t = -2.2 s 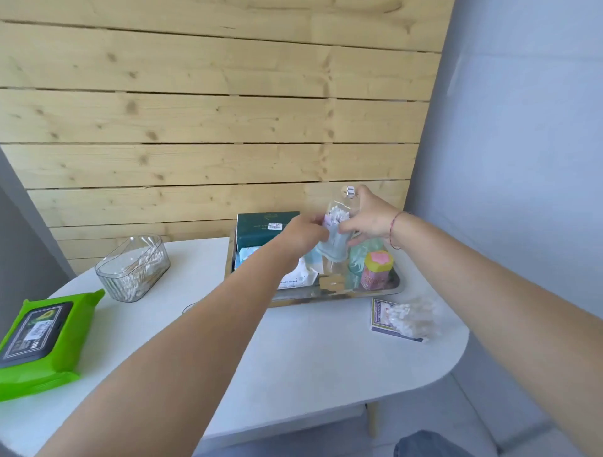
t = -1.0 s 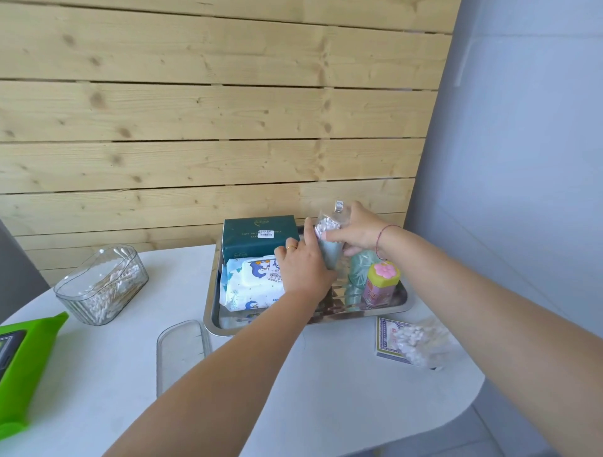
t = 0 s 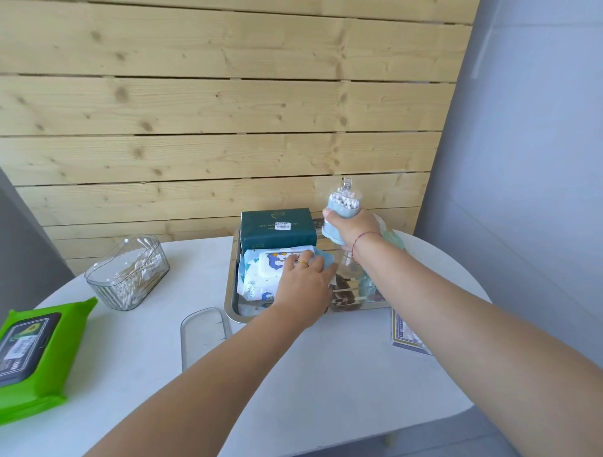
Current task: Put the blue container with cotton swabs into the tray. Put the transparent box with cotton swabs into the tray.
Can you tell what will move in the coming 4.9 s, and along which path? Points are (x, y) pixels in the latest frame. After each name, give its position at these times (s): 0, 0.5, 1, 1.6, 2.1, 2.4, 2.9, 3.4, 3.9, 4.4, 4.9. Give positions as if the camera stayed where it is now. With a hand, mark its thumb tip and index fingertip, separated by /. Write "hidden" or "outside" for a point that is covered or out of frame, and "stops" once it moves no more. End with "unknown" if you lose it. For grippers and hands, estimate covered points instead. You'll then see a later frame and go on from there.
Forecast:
blue cotton swab container: (340, 213) (328, 229) (326, 233) (323, 227) (310, 231) stops
transparent ribbed cotton swab box: (128, 273) (128, 273) (128, 273) (128, 273) (128, 273) (128, 273) (136, 264) (129, 274) (194, 314) (248, 339) (245, 342)
transparent box lid: (204, 338) (204, 338) (204, 338) (204, 338) (204, 338) (204, 338) (193, 348) (199, 353) (279, 272) (236, 322) (232, 314)
left hand: (332, 281)/(333, 259) (332, 285)/(328, 272) (331, 287)/(327, 276) (330, 288)/(326, 278) (267, 281)/(281, 263) (133, 291)/(87, 274) (151, 278)/(87, 271) (146, 291)/(107, 285) (187, 343)/(166, 303) (229, 368)/(225, 314) (232, 349)/(210, 276)
right hand: (321, 206)/(336, 215) (320, 233)/(338, 235) (331, 248)/(344, 244) (334, 241)/(336, 244) (325, 249)/(334, 241) (219, 311)/(223, 289) (162, 410)/(198, 345) (195, 382)/(217, 322) (266, 293)/(256, 209) (214, 345)/(160, 265) (194, 350)/(170, 281)

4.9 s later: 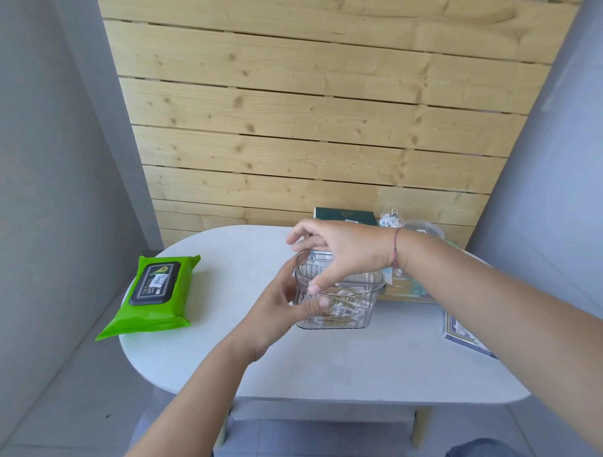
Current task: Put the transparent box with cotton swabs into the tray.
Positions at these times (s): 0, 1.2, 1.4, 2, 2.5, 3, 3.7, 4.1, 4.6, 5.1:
transparent ribbed cotton swab box: (339, 298) (347, 295) (349, 290) (340, 279) (332, 268) (329, 267) (352, 280) (359, 288) (422, 248) (413, 259)
transparent box lid: (339, 271) (349, 259) (349, 257) (341, 247) (331, 236) (330, 236) (353, 262) (361, 268) (426, 233) (420, 242)
left hand: (333, 298)/(315, 245) (337, 284)/(321, 234) (337, 283)/(322, 235) (322, 259)/(318, 231) (308, 242)/(304, 222) (306, 240)/(306, 221) (329, 257)/(341, 261) (337, 265)/(345, 269) (406, 208)/(413, 233) (406, 235)/(414, 245)
right hand: (307, 293)/(287, 244) (361, 276)/(340, 257) (359, 275)/(340, 254) (359, 267)/(336, 243) (357, 272)/(345, 231) (357, 270)/(349, 232) (378, 259)/(364, 264) (391, 271)/(374, 279) (424, 249)/(448, 217) (403, 254)/(430, 242)

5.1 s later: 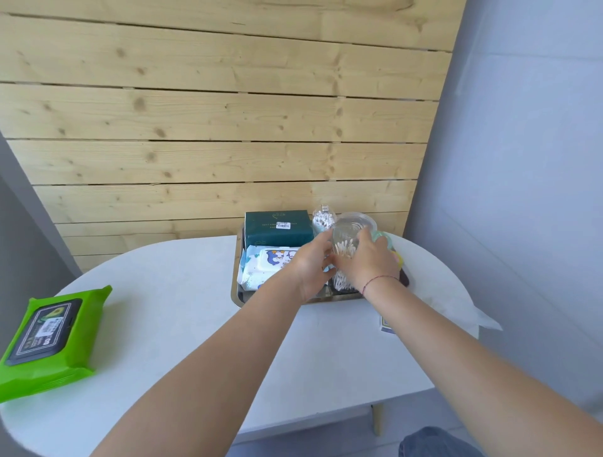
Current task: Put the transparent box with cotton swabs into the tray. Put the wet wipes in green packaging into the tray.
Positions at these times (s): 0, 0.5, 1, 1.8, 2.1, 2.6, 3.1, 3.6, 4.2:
green wet wipes pack: (47, 341) (47, 341) (47, 341) (57, 340) (73, 342) (217, 272) (270, 245) (275, 246) (277, 249)
left hand: (333, 233)/(342, 242) (333, 238)/(343, 247) (296, 269)/(301, 266) (20, 330)/(32, 345) (41, 325)/(48, 341) (198, 266)/(201, 273) (259, 254)/(243, 253) (238, 261)/(252, 264) (240, 266)/(223, 254)
right hand: (332, 252)/(359, 236) (352, 262)/(354, 249) (349, 261)/(352, 251) (57, 345)/(90, 338) (61, 337)/(78, 325) (238, 262)/(260, 264) (313, 256)/(305, 241) (313, 256)/(308, 237) (313, 260)/(319, 234)

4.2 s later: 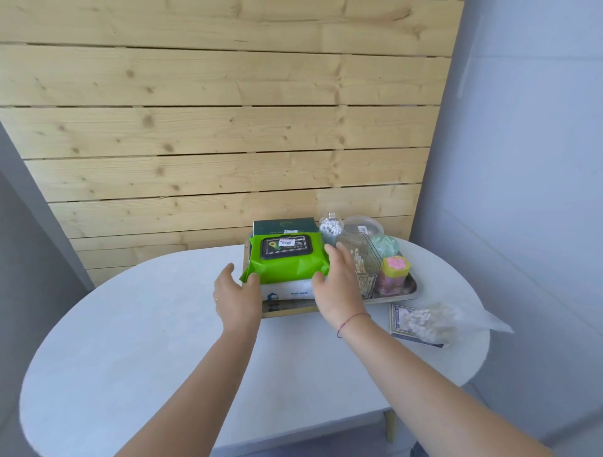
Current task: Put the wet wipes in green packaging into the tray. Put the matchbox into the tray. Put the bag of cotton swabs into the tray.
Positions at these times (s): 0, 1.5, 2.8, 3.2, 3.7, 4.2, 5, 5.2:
matchbox: (411, 324) (321, 328) (280, 301) stops
plastic bag of cotton swabs: (433, 322) (398, 325) (400, 331) (400, 331) (427, 327) (380, 329) (349, 351) (353, 339)
left hand: (251, 276)/(234, 264) (319, 346)/(310, 305) (258, 320)/(254, 287) (279, 321)/(275, 290) (405, 360)/(413, 325) (359, 304)/(359, 307) (331, 333)/(343, 329) (347, 347)/(350, 320)
right hand: (323, 268)/(327, 241) (402, 340)/(397, 315) (301, 282)/(302, 290) (362, 289)/(356, 286) (468, 367)/(424, 305) (405, 298)/(397, 304) (368, 328)/(358, 328) (371, 331)/(357, 324)

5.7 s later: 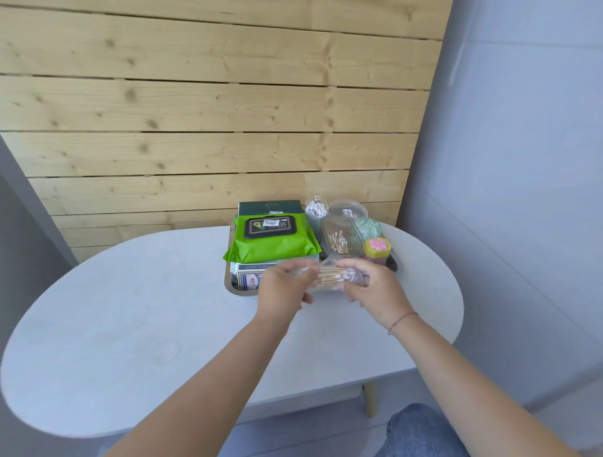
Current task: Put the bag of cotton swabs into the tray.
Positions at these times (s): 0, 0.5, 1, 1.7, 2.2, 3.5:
plastic bag of cotton swabs: (333, 276) (319, 271) (318, 271) (313, 273) (321, 266) (321, 266)
metal tray: (316, 261) (316, 261) (316, 261) (316, 261) (315, 260) (332, 261)
left hand: (317, 265)/(316, 262) (302, 288)/(301, 282) (286, 296)/(298, 289) (286, 293)/(297, 279) (226, 284)/(234, 279) (235, 269)/(236, 258)
right hand: (338, 283)/(334, 263) (330, 281)/(332, 270) (339, 288)/(332, 284) (339, 283)/(327, 272) (398, 259)/(392, 263) (431, 228)/(428, 239)

